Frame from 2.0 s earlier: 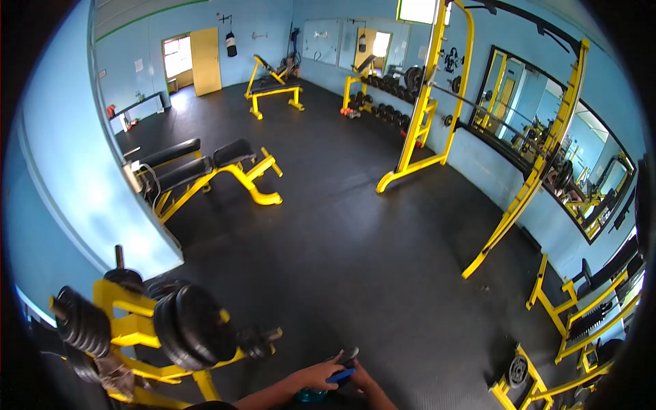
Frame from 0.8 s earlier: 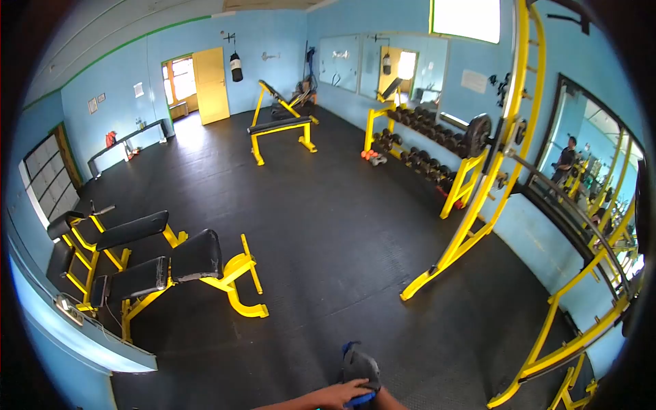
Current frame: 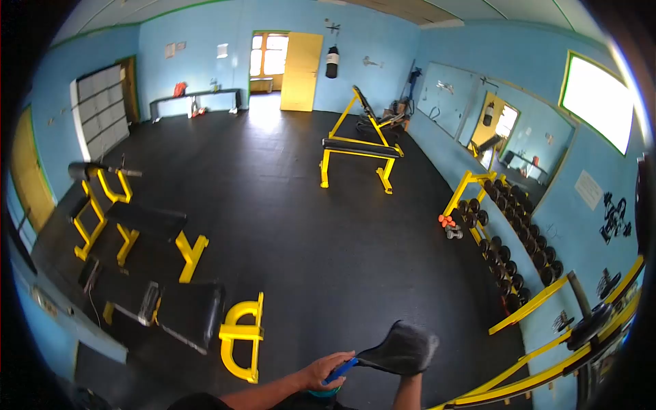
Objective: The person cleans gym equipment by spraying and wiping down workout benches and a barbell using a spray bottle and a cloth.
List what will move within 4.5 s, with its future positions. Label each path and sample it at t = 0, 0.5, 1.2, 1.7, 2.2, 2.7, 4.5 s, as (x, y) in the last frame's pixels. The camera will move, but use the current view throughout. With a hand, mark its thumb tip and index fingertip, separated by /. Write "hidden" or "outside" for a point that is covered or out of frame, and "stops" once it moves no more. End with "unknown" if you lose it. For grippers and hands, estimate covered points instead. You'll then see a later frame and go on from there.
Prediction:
teal spray bottle with blue trigger: (330, 380) (331, 259) (332, 163) (352, 148) (376, 144) (393, 145) (375, 142)
blue and gray cloth: (404, 350) (390, 257) (361, 171) (374, 141) (404, 140) (420, 139) (396, 178)
left hand: (346, 381)/(354, 359) (342, 252)/(336, 246) (338, 162)/(336, 158) (356, 147)/(354, 144) (381, 144)/(380, 143) (396, 144)/(394, 144) (375, 143)/(374, 142)
right hand: (414, 341)/(401, 336) (381, 252)/(389, 252) (370, 169)/(363, 167) (380, 137)/(370, 141) (414, 138)/(406, 138) (426, 138)/(420, 138) (397, 179)/(396, 177)

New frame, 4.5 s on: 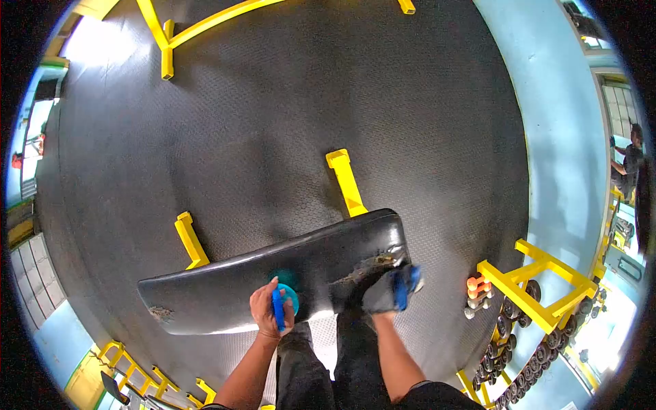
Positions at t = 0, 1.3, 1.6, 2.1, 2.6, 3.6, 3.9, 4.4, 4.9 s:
teal spray bottle with blue trigger: (283, 305) (314, 341) (296, 352) (291, 357) (283, 362) (249, 365) (241, 365) (240, 360) (225, 362)
blue and gray cloth: (392, 289) (365, 228) (338, 297) (330, 272) (314, 252) (331, 298) (236, 289) (275, 267) (312, 293)
left hand: (287, 299)/(275, 282) (323, 339)/(314, 316) (305, 348)/(297, 324) (297, 351)/(291, 336) (289, 357)/(280, 340) (255, 363)/(250, 347) (247, 364)/(244, 350) (245, 357)/(241, 340) (235, 361)/(229, 343)
right hand: (396, 287)/(393, 276) (330, 229)/(350, 216) (330, 323)/(312, 299) (313, 286)/(305, 255) (307, 254)/(303, 231) (325, 307)/(314, 285) (225, 296)/(229, 274) (253, 268)/(262, 247) (294, 291)/(299, 268)

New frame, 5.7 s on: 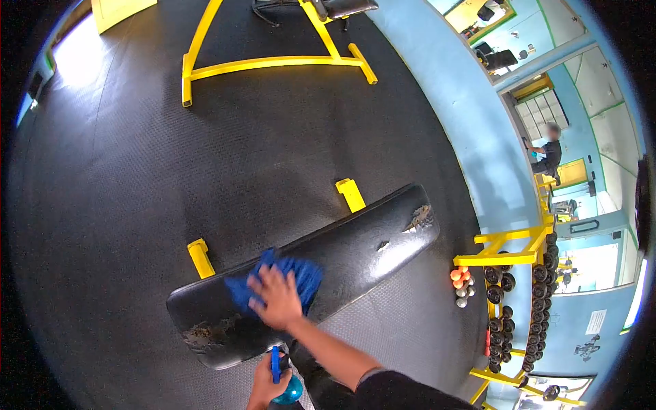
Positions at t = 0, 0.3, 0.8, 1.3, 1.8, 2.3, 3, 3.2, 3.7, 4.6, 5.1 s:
teal spray bottle with blue trigger: (282, 378) (279, 379) (289, 369) (276, 379) (228, 392) (216, 392) (204, 388) (200, 387) (185, 385) (188, 396) (187, 397)
blue and gray cloth: (275, 285) (349, 278) (340, 301) (303, 326) (238, 297) (244, 285) (232, 328) (261, 295) (245, 314) (190, 298) (275, 388)
left hand: (291, 375)/(281, 360) (286, 373)/(276, 358) (298, 363)/(285, 345) (284, 372)/(274, 356) (237, 388)/(230, 369) (222, 385)/(217, 376) (210, 383)/(202, 365) (206, 382)/(201, 366) (191, 382)/(186, 366) (190, 390)/(186, 376) (191, 392)/(184, 375)
right hand: (261, 302)/(260, 280) (330, 288)/(331, 262) (338, 321)/(323, 298) (304, 345)/(288, 324) (233, 312)/(221, 285) (242, 295)/(235, 274) (228, 345)/(217, 322) (240, 304)/(248, 283) (227, 318)/(235, 306) (173, 321)/(180, 314) (264, 389)/(272, 387)

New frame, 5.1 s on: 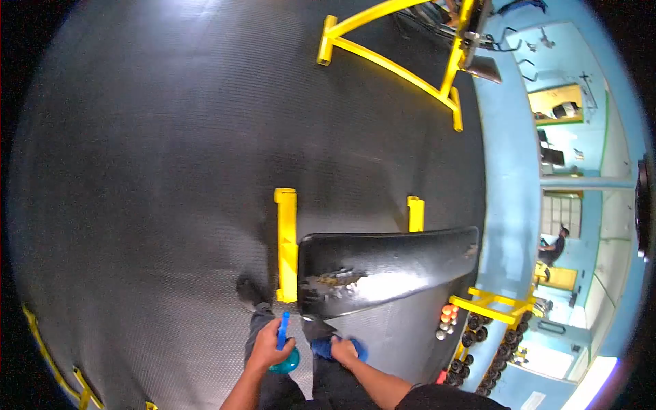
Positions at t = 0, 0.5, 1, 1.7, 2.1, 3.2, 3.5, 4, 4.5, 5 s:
teal spray bottle with blue trigger: (284, 348) (331, 342) (449, 299) (477, 280) (482, 277) (292, 331) (246, 369) (244, 361) (172, 213) (260, 4)
blue and gray cloth: (339, 348) (360, 311) (455, 276) (475, 235) (477, 240) (328, 227) (296, 243) (328, 320) (334, 272) (342, 208)
left hand: (295, 343)/(287, 323) (339, 339)/(332, 324) (451, 299)/(446, 292) (477, 280)/(473, 274) (482, 278)/(478, 270) (302, 325)/(286, 303) (251, 357)/(234, 335) (261, 384)/(249, 340) (165, 281)/(166, 193) (294, 10)/outside
right hand: (331, 348)/(333, 348) (355, 307)/(342, 310) (452, 276)/(448, 275) (478, 238)/(472, 236) (479, 236)/(471, 238) (312, 237)/(310, 236) (289, 295)/(293, 286) (328, 332)/(323, 318) (340, 279)/(345, 268) (357, 228)/(359, 218)

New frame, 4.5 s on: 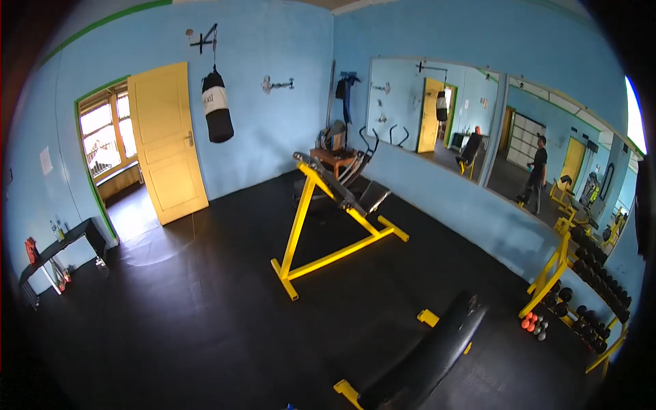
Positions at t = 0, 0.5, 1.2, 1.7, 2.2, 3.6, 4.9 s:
teal spray bottle with blue trigger: (290, 407) (266, 350) (319, 256) (358, 211) (373, 197) (388, 184) (389, 189)
blue and gray cloth: (374, 399) (352, 375) (379, 302) (410, 317) (419, 224) (374, 183) (380, 192)
left hand: outside/(285, 404) (275, 347)/(271, 334) (326, 252)/(323, 246) (363, 211)/(362, 206) (376, 196)/(374, 193) (389, 182)/(382, 183) (389, 187)/(380, 189)
right hand: (381, 399)/(383, 393) (362, 378)/(363, 373) (383, 307)/(386, 309) (409, 303)/(410, 305) (420, 225)/(421, 227) (374, 187)/(369, 185) (388, 195)/(381, 196)

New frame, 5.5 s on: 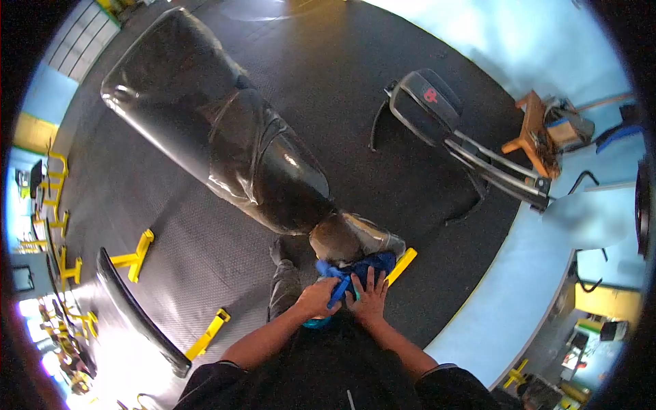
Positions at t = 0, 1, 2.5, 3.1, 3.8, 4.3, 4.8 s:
teal spray bottle with blue trigger: (326, 306) (316, 277) (284, 284) (240, 280) (238, 258) (256, 236) (222, 179)
blue and gray cloth: (357, 270) (341, 216) (333, 251) (321, 293) (315, 215) (321, 204) (273, 111)
left hand: (338, 306)/(338, 282) (323, 278)/(324, 258) (289, 286)/(289, 268) (251, 281)/(252, 256) (252, 259)/(256, 240) (269, 239)/(278, 219) (236, 171)/(236, 159)
right hand: (352, 287)/(360, 270) (339, 216)/(346, 210) (316, 270)/(322, 265) (315, 281)/(325, 282) (303, 205)/(312, 210) (308, 196)/(312, 205) (260, 111)/(274, 105)

